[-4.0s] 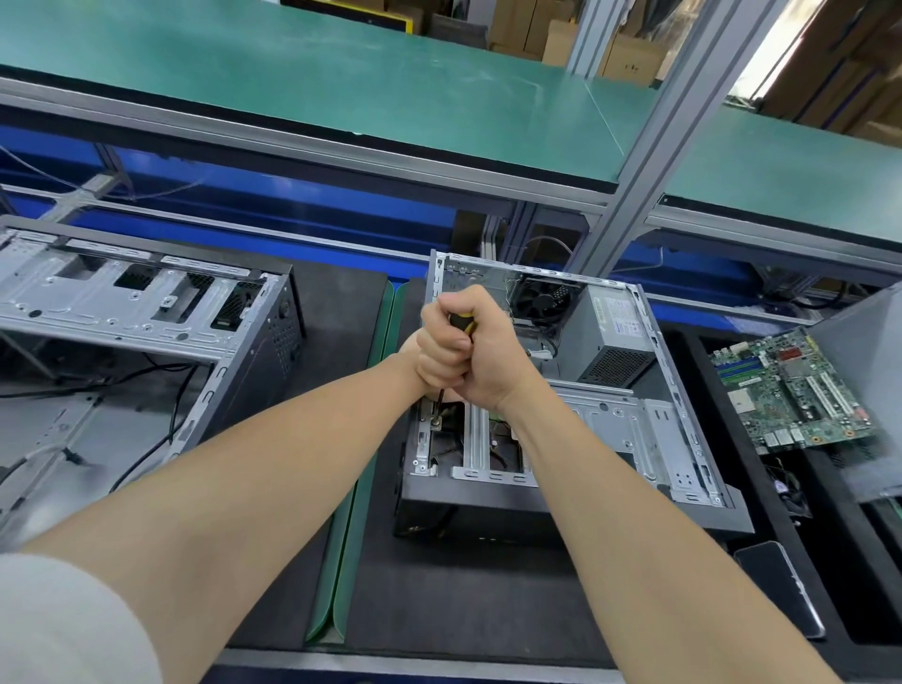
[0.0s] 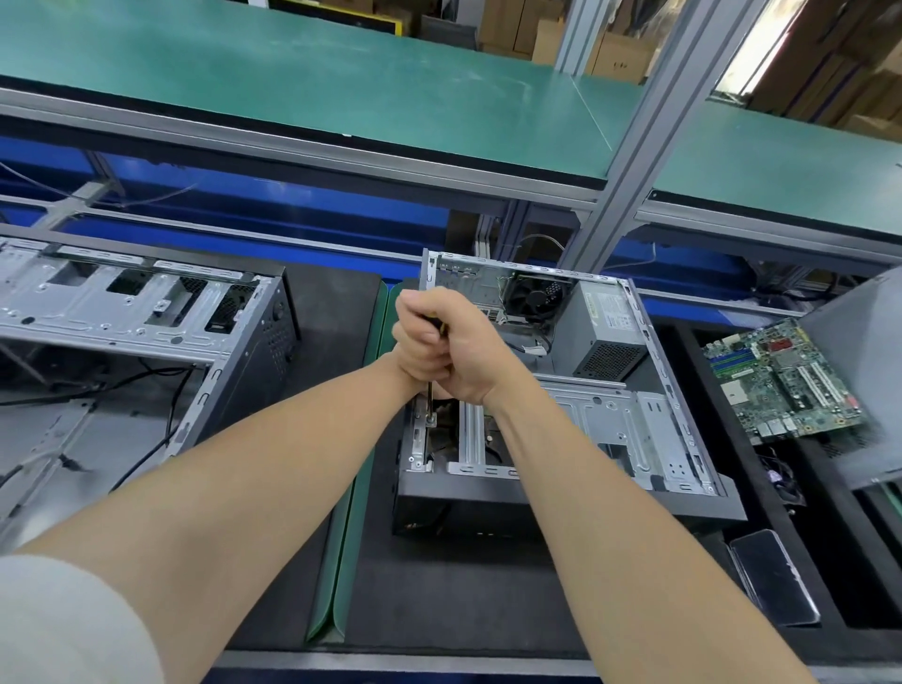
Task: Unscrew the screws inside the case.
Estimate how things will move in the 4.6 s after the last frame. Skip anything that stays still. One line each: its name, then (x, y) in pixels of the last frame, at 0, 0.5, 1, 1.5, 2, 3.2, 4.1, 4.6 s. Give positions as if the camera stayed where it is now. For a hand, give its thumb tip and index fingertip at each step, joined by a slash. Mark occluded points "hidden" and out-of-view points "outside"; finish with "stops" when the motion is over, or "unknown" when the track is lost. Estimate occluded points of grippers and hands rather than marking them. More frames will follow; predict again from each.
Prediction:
yellow and black screwdriver: (434, 353) (448, 342) (534, 341) (654, 360) (858, 392) (814, 368) (721, 548) (715, 577)
right hand: (400, 299)/(429, 336) (430, 280)/(453, 312) (521, 272)/(540, 310) (653, 278)/(674, 323) (848, 330)/(868, 367) (826, 378)/(832, 389) (725, 538)/(722, 536) (713, 569)/(719, 569)

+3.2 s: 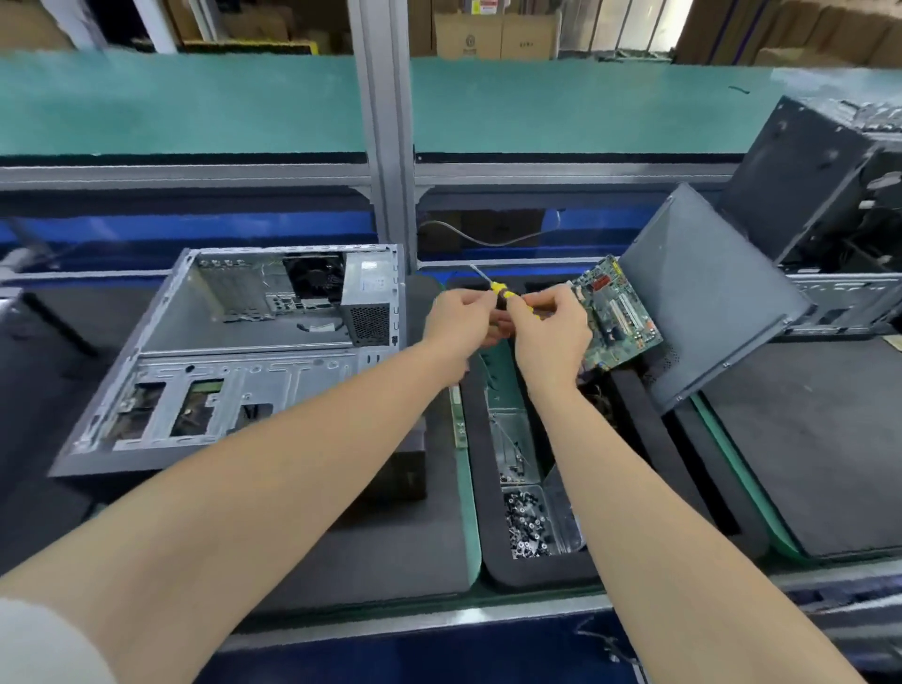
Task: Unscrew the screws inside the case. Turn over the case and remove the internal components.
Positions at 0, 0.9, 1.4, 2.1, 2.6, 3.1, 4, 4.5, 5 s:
yellow and black screwdriver: (499, 290) (470, 485) (480, 516) (486, 498) stops
open black computer case: (261, 367) (261, 367) (261, 367) (261, 367) (261, 367) (264, 372) (231, 343) (241, 340) (247, 333)
left hand: (492, 293)/(501, 298) (471, 441)/(477, 447) (463, 475)/(469, 467) (481, 422)/(490, 395) (315, 331)/(332, 325) (246, 338)/(248, 354) (230, 296)/(239, 311) (284, 333)/(253, 312) (289, 343)/(219, 316)
right hand: (515, 298)/(524, 308) (478, 474)/(476, 473) (479, 508)/(490, 507) (481, 468)/(516, 478) (395, 346)/(398, 333) (341, 344)/(363, 358) (279, 347)/(306, 342) (326, 306)/(332, 293) (325, 291)/(356, 294)

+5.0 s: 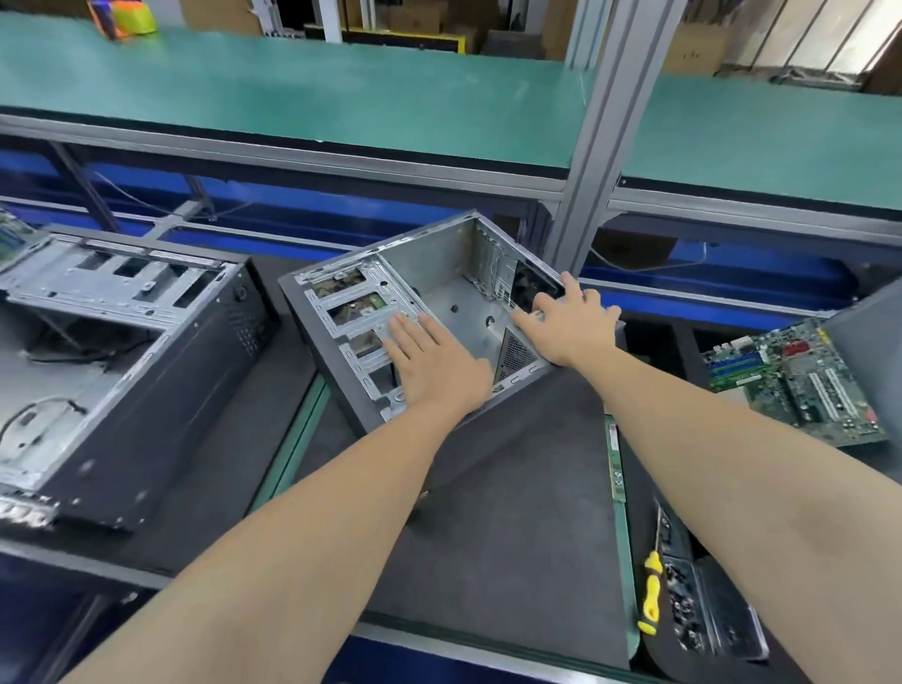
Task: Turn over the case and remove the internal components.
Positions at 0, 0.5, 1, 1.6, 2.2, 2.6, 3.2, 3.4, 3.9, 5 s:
open black computer case: (437, 338) (448, 335) (421, 367) (406, 392) (423, 390) (428, 393) (440, 415) (434, 419) (449, 419) (431, 397)
hard drive with green circuit board: (352, 303) (352, 303) (352, 303) (352, 303) (352, 303) (352, 303) (352, 303) (352, 303) (352, 303) (496, 375)
left hand: (476, 357)/(415, 317) (464, 345)/(418, 299) (412, 345)/(417, 301) (426, 352)/(401, 315) (457, 368)/(395, 325) (460, 372)/(405, 322) (443, 401)/(443, 330) (433, 411)/(444, 338) (422, 354)/(387, 309) (501, 358)/(502, 367)
right hand: (516, 311)/(535, 316) (508, 333)/(540, 332) (452, 384)/(509, 385) (442, 369)/(484, 378) (521, 339)/(528, 329) (549, 358)/(560, 353) (570, 460)/(587, 445) (572, 491)/(583, 473) (515, 363)/(537, 325) (511, 368)/(503, 373)

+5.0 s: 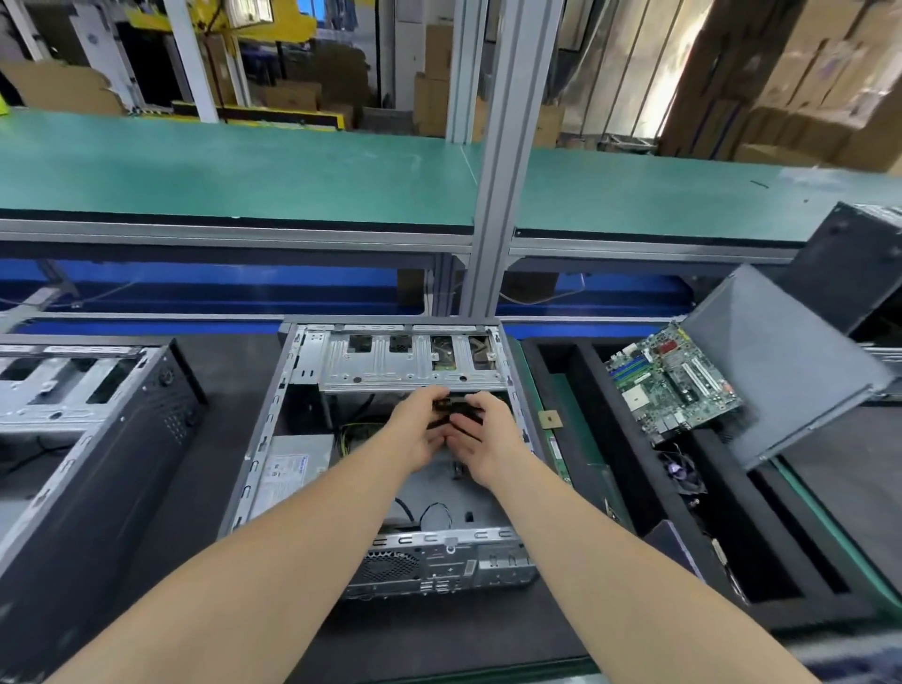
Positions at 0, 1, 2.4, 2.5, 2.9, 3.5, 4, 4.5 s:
hard drive with green circuit board: (457, 408) (459, 433) (524, 398) (553, 389) (611, 349) (603, 359) (593, 361) (586, 364)
left hand: (452, 394)/(453, 402) (455, 419)/(457, 430) (465, 393)/(470, 397) (492, 384)/(498, 385) (555, 357)/(572, 350) (573, 371)/(597, 353) (582, 374)/(589, 362) (569, 380)/(580, 364)
right hand: (462, 401)/(455, 408) (464, 416)/(455, 426) (540, 376)/(557, 388) (577, 368)/(600, 389) (639, 338)/(654, 335) (613, 345)/(619, 338) (595, 355)/(601, 350) (587, 359)/(595, 354)

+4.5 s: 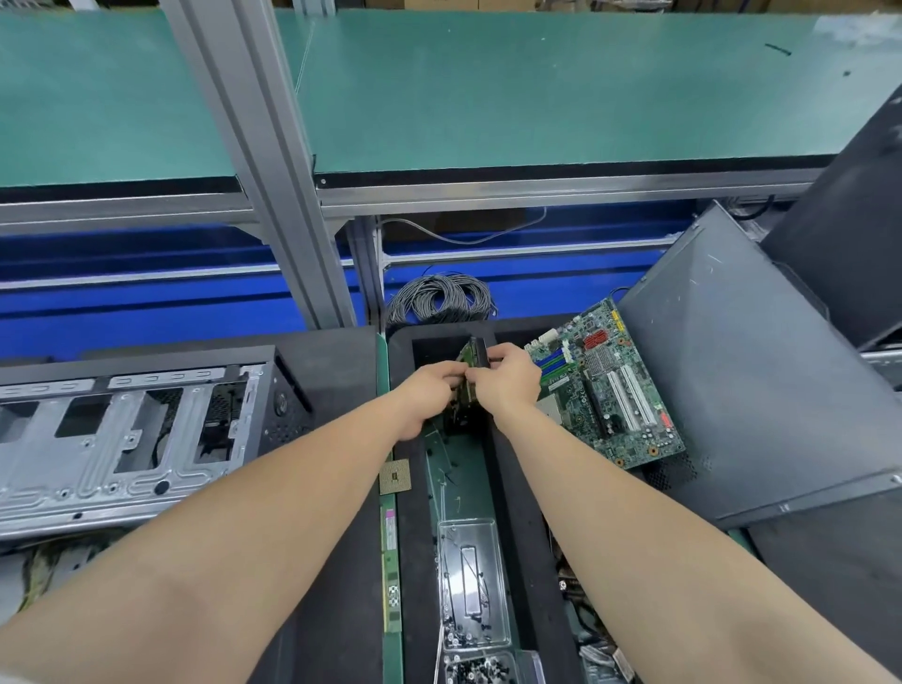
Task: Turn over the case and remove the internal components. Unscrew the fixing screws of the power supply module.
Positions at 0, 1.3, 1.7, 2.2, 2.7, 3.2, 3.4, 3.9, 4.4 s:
yellow and black screwdriver: (438, 660) (438, 660) (438, 660) outside (431, 638) (247, 543) (109, 563) outside (17, 654)
hard drive with green circuit board: (469, 374) (451, 388) stops
left hand: (440, 402)/(466, 371) (400, 463)/(412, 472) (382, 639)/(391, 624) outside outside/(335, 675) outside/(119, 635) outside outside outside
right hand: (469, 368)/(486, 355) (427, 445)/(434, 437) (407, 622)/(449, 625) outside outside (149, 642)/(181, 613) outside outside outside

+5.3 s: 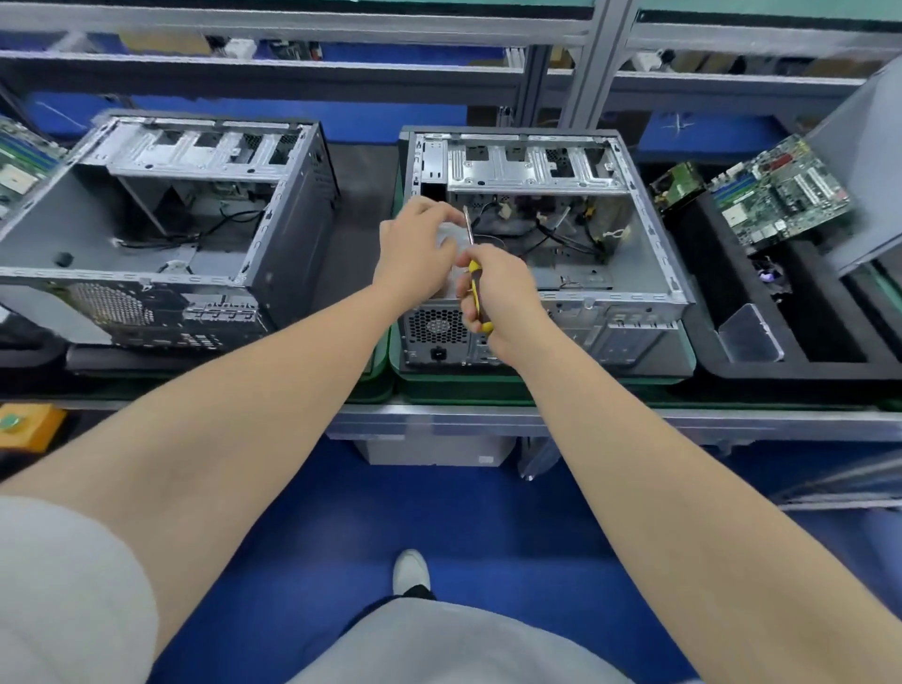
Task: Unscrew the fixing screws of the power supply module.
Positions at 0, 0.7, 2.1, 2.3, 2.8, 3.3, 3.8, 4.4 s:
yellow and black screwdriver: (474, 269) (479, 376) (469, 368) (478, 361) (473, 368) (475, 365) (478, 358) (471, 364)
left hand: (446, 237)/(464, 227) (472, 264)/(474, 247) (476, 275)/(473, 296) (476, 274)/(474, 294) (487, 261)/(469, 221) (475, 258)/(456, 228) stops
right hand: (471, 261)/(457, 269) (482, 359)/(452, 336) (470, 349)/(450, 359) (477, 336)/(472, 358) (468, 347)/(464, 355) (469, 338)/(454, 343) (486, 338)/(467, 365) (462, 343)/(462, 348)

